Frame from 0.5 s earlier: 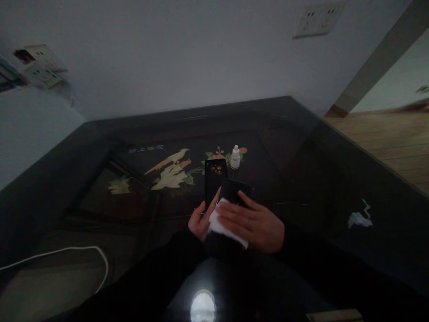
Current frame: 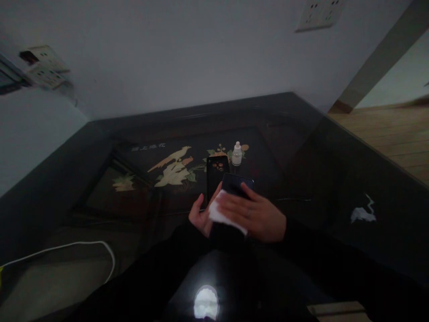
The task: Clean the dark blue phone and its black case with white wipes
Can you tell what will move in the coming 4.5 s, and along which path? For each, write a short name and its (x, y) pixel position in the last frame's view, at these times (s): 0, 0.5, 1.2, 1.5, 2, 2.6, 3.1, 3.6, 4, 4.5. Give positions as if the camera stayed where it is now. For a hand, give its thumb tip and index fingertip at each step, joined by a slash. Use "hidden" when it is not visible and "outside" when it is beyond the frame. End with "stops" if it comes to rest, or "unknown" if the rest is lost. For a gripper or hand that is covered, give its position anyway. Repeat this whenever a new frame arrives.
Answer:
dark blue phone: (232, 212) (221, 203) (221, 206) (230, 214) (230, 214) (232, 217) (235, 224) (235, 221) (233, 218) (232, 219)
folded white wipe: (224, 211) (230, 202) (266, 170) (263, 171) (258, 176) (258, 174) (230, 204) (232, 197) stops
left hand: (205, 193)/(223, 185) (200, 193)/(212, 179) (210, 199)/(211, 180) (217, 206)/(221, 186) (217, 206)/(221, 186) (219, 207)/(223, 188) (216, 199)/(230, 190) (213, 198)/(230, 191) (211, 197)/(227, 190) (210, 196)/(225, 188)
right hand: (236, 222)/(219, 210) (235, 226)/(220, 211) (272, 176)/(260, 164) (271, 168)/(257, 167) (259, 174)/(255, 173) (260, 180)/(250, 170) (239, 219)/(224, 203) (241, 217)/(226, 204) stops

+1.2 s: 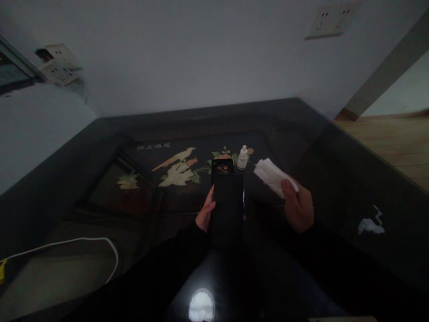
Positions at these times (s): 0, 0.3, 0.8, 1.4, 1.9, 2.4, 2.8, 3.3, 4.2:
dark blue phone: (227, 210) (236, 219) (236, 219) (237, 221) (240, 229) (240, 226) (238, 223) (236, 224) (233, 217)
folded white wipe: (273, 176) (270, 176) (264, 182) (265, 180) (236, 208) (239, 202) (239, 198) (239, 200) (233, 251)
left hand: (217, 202)/(216, 183) (223, 210)/(226, 190) (224, 210)/(226, 189) (225, 212)/(228, 191) (222, 203)/(235, 194) (218, 201)/(235, 195) (217, 200)/(232, 194) (215, 199)/(230, 192) (213, 199)/(225, 189)
right hand: (280, 183)/(268, 169) (279, 175)/(264, 172) (266, 180)/(262, 178) (267, 186)/(258, 176) (245, 225)/(230, 208) (247, 223)/(232, 208) (245, 223)/(230, 210) (246, 221)/(232, 209) (247, 252)/(230, 245)

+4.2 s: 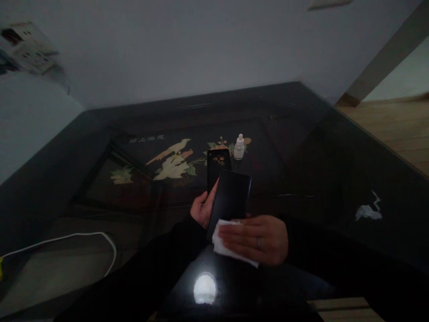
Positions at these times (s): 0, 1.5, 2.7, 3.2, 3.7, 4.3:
dark blue phone: (229, 207) (221, 203) hidden (229, 203) (232, 211) (228, 206)
folded white wipe: (229, 241) (235, 205) (217, 224) (220, 217) (225, 194) (242, 173)
right hand: (243, 242)/(226, 236) (248, 234)/(230, 219) (231, 238)/(214, 226) (231, 238)/(214, 224) (239, 204)/(224, 192) (251, 190)/(237, 176)

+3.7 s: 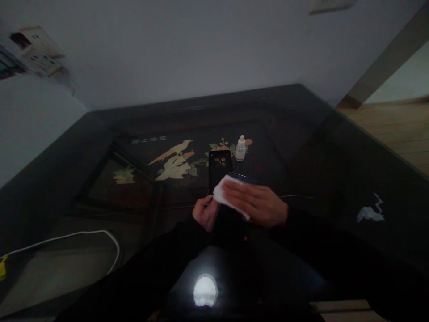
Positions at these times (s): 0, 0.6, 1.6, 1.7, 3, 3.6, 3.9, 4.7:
dark blue phone: (234, 212) (230, 207) (220, 205) (216, 206) (223, 209) stops
folded white wipe: (228, 194) (244, 174) (255, 189) (254, 188) (227, 225) (216, 234) (224, 244) (233, 224)
left hand: (212, 187)/(227, 181) (212, 193)/(225, 179) (207, 188)/(222, 180) (205, 188)/(223, 182) (199, 185)/(234, 185) unknown
right hand: (241, 204)/(226, 192) (253, 191)/(240, 177) (269, 203)/(251, 189) (267, 203)/(249, 190) (242, 239)/(224, 229) (228, 240)/(210, 227) (240, 258)/(220, 245) (245, 245)/(228, 231)

